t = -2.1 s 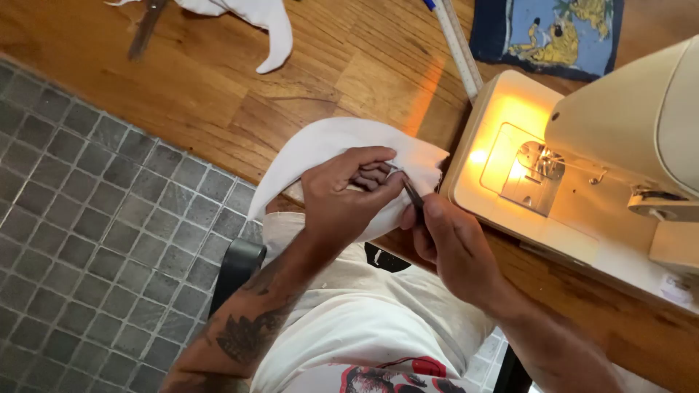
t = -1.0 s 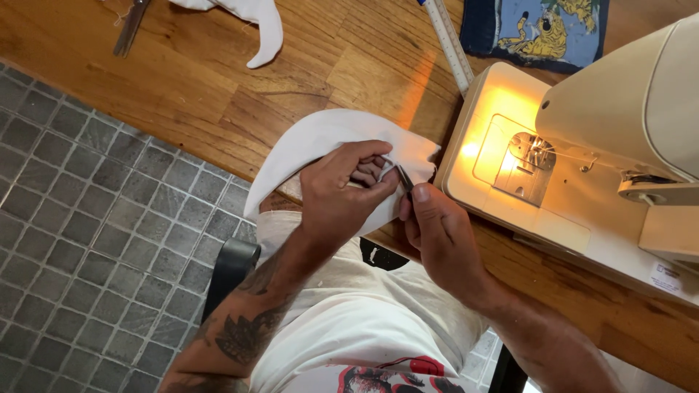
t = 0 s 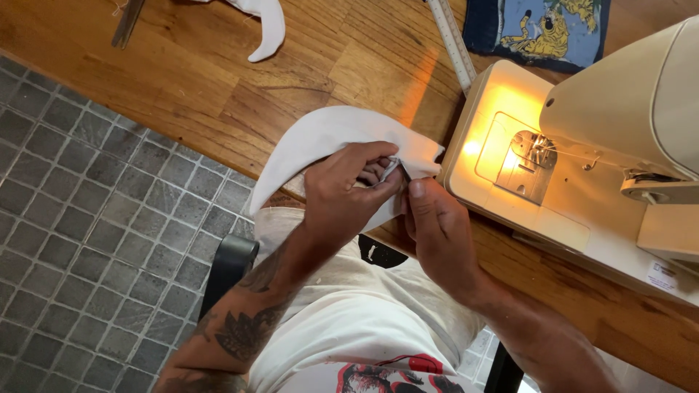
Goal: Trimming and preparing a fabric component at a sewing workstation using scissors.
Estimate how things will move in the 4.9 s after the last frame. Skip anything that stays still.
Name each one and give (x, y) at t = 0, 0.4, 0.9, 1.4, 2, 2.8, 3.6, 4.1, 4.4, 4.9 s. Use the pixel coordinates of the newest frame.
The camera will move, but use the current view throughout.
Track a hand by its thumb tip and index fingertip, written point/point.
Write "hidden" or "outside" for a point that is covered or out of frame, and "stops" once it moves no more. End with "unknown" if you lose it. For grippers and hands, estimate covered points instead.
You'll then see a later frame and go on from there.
white crescent-shaped fabric piece: (347, 134) (346, 134) (328, 137) (348, 103) (355, 153) (359, 131) (352, 128) (368, 140) (372, 141) (361, 130)
blue-handled thread snips: (407, 179) (405, 176) (413, 173) (474, 92) (436, 113) (488, 96) (479, 100) (482, 110) (487, 111) (390, 175)
left hand: (401, 168)/(390, 151) (401, 168)/(389, 147) (392, 165)/(384, 146) (379, 155)/(362, 114) (355, 124)/(331, 86) (356, 138)/(348, 133) (349, 132)/(328, 130) (359, 137)/(339, 146) (363, 142)/(336, 145) (357, 142)/(322, 152)
right hand: (419, 182)/(397, 213) (417, 180)/(406, 216) (424, 183)/(399, 213) (392, 118)/(451, 109) (381, 133)/(429, 130) (409, 118)/(461, 107) (403, 116)/(452, 114) (405, 120)/(454, 120) (406, 115)/(458, 115) (401, 184)/(388, 222)

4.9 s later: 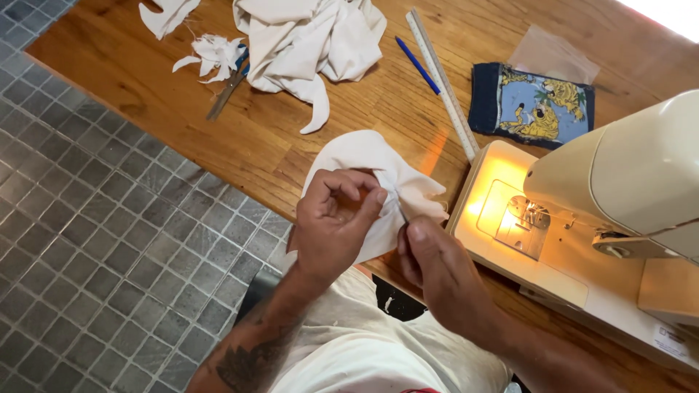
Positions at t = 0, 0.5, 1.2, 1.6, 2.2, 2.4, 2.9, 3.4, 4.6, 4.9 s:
white crescent-shaped fabric piece: (384, 183) (383, 179) (383, 183) (383, 184) (382, 184) (383, 184) (382, 190) (372, 175) (392, 235) (393, 221)
blue-handled thread snips: (406, 219) (408, 213) (413, 211) (406, 211) (405, 210) (404, 208) (419, 212) (442, 204) (459, 189) (462, 194)
left hand: (381, 192)/(354, 198) (389, 192)/(361, 203) (383, 191)/(357, 199) (383, 191)/(355, 198) (384, 193)/(356, 200) (383, 195)/(357, 200) (375, 194)/(352, 201) (391, 217)/(363, 232) (377, 195)/(351, 198) (406, 230)/(382, 190)
right hand: (414, 227)/(404, 259) (421, 212)/(400, 247) (427, 210)/(406, 245) (418, 212)/(400, 247) (415, 213)/(399, 247) (414, 214)/(414, 251) (421, 222)/(421, 243) (410, 204)/(424, 193) (438, 185)/(425, 199) (426, 197)/(429, 201)

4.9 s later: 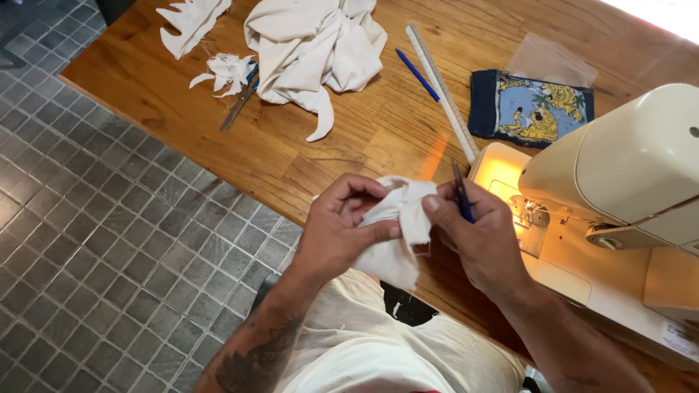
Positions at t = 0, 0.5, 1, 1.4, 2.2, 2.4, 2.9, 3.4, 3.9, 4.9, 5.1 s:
white crescent-shaped fabric piece: (395, 221) (399, 207) (388, 229) (375, 256) (378, 216) (383, 204) (394, 204) (392, 206) (401, 206) (369, 190) (373, 192)
blue-handled thread snips: (461, 193) (469, 201) (444, 215) (437, 235) (436, 243) (433, 245) (453, 200) (459, 200) (466, 204) (421, 220) (416, 222)
left hand: (407, 228)/(384, 191) (391, 211)/(387, 186) (386, 217)/(373, 209) (391, 230)/(387, 215) (376, 206)/(367, 254) (377, 205)/(382, 242) (367, 209)/(363, 236) (361, 192)/(366, 161) (386, 197)/(380, 207) (386, 221)/(355, 175) (386, 224)/(356, 179)
right hand: (427, 197)/(430, 201) (438, 194)/(443, 193) (424, 207)/(428, 212) (399, 249)/(399, 229) (404, 237)/(405, 232) (409, 238)/(406, 230) (430, 198)/(431, 214) (433, 199)/(431, 212) (437, 195)/(442, 204) (436, 212)/(430, 258) (431, 213)/(429, 260)

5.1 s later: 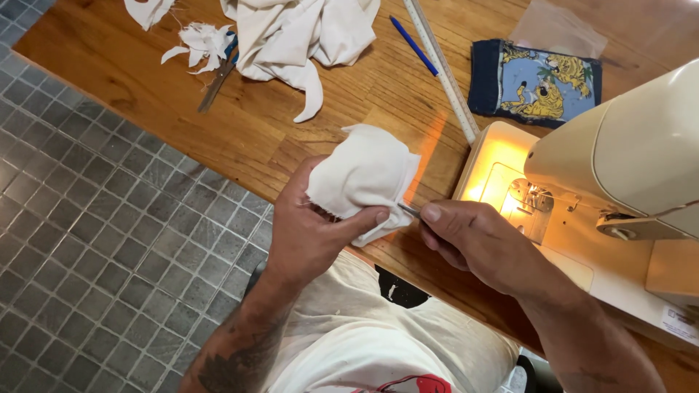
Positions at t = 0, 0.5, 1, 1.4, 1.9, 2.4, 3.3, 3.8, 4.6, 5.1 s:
white crescent-shaped fabric piece: (366, 180) (365, 182) (368, 182) (386, 192) (395, 189) (389, 190) (363, 205) (376, 194) (398, 224) (395, 239)
blue-handled thread snips: (413, 212) (411, 215) (406, 216) (454, 195) (474, 194) (465, 198) (425, 251) (456, 240) (471, 307) (470, 299)
left hand: (380, 215)/(347, 166) (377, 216)/(344, 167) (380, 216)/(348, 168) (403, 231)/(363, 167) (398, 208)/(393, 189) (392, 206)/(385, 175) (349, 189)/(322, 195) (337, 183)/(322, 187) (416, 256)/(421, 240) (411, 287)/(415, 237)
right hand: (429, 203)/(426, 252) (426, 207)/(427, 254) (417, 212)/(425, 252) (419, 196)/(428, 207) (445, 182)/(449, 203) (433, 174)/(422, 176) (421, 253)/(435, 253) (391, 242)/(448, 258) (431, 275)/(465, 312) (456, 308)/(470, 291)

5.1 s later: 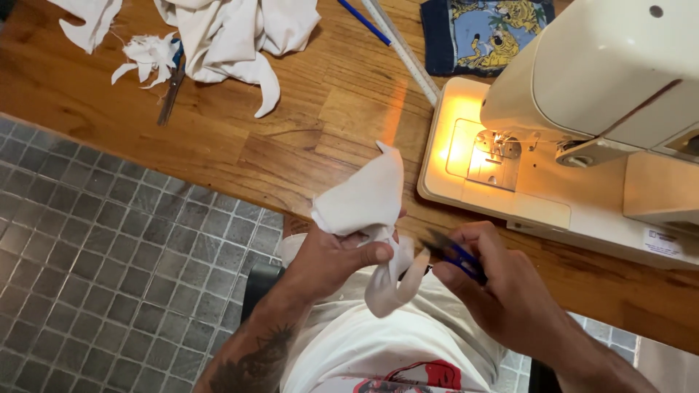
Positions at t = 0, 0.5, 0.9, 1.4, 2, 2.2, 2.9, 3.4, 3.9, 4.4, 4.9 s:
white crescent-shaped fabric piece: (369, 210) (368, 214) (370, 212) (372, 211) (375, 212) (376, 214) (374, 214) (376, 214) (382, 217) (375, 204) (384, 216)
blue-handled thread snips: (453, 255) (432, 248) (421, 246) (417, 242) (422, 243) (420, 246) (418, 246) (418, 246) (415, 247) (446, 253) (447, 279)
left hand: (390, 252)/(390, 205) (398, 253)/(390, 216) (400, 251)/(391, 219) (399, 249)/(384, 198) (399, 252)/(388, 200) (402, 255)/(392, 209) (399, 254)/(389, 216) (400, 255)/(391, 205) (404, 257)/(396, 220) (393, 214)/(396, 202) (399, 219)/(398, 216)
right hand: (440, 266)/(454, 248) (440, 264)/(442, 231) (441, 262)/(430, 233) (442, 257)/(428, 230) (442, 257)/(432, 229) (446, 251)/(430, 233) (443, 252)/(428, 233) (444, 252)/(428, 234) (446, 251)/(425, 238) (404, 264)/(416, 263) (411, 292)/(422, 292)

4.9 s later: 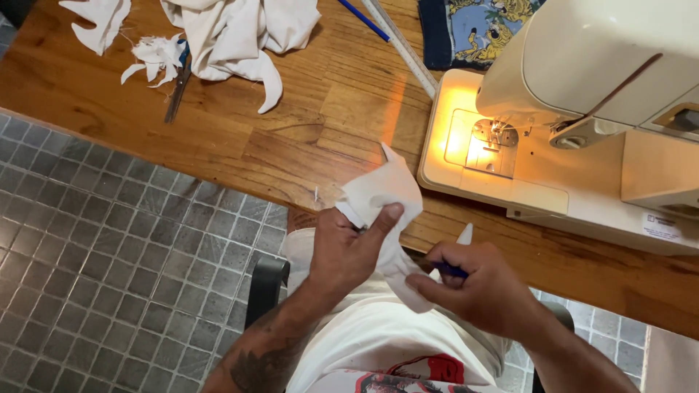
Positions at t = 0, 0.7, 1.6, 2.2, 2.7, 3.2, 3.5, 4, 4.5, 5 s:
white crescent-shaped fabric piece: (384, 207) (335, 228) (404, 238) (388, 234) (418, 224) (429, 222) (431, 228) (429, 225) (425, 228) (421, 226)
blue-handled thread snips: (448, 269) (460, 227) (473, 221) (474, 266) (473, 301) (480, 290) (482, 281) (490, 237) (482, 242) (478, 244)
left hand: (398, 208)/(398, 206) (375, 237)/(397, 221) (420, 264)/(405, 250) (412, 242)/(399, 229) (401, 225)/(402, 236) (423, 250)/(418, 231) (414, 234)/(419, 227) (431, 252)/(429, 221) (446, 243)/(442, 207) (434, 237)/(430, 209)
right hand: (413, 282)/(423, 282) (443, 226)/(421, 239) (439, 231)/(445, 262) (426, 267)/(435, 248) (473, 268)/(464, 263) (473, 260)/(470, 256) (458, 266)/(463, 256) (455, 243)/(468, 259) (445, 254)/(449, 231) (447, 250)/(449, 239)

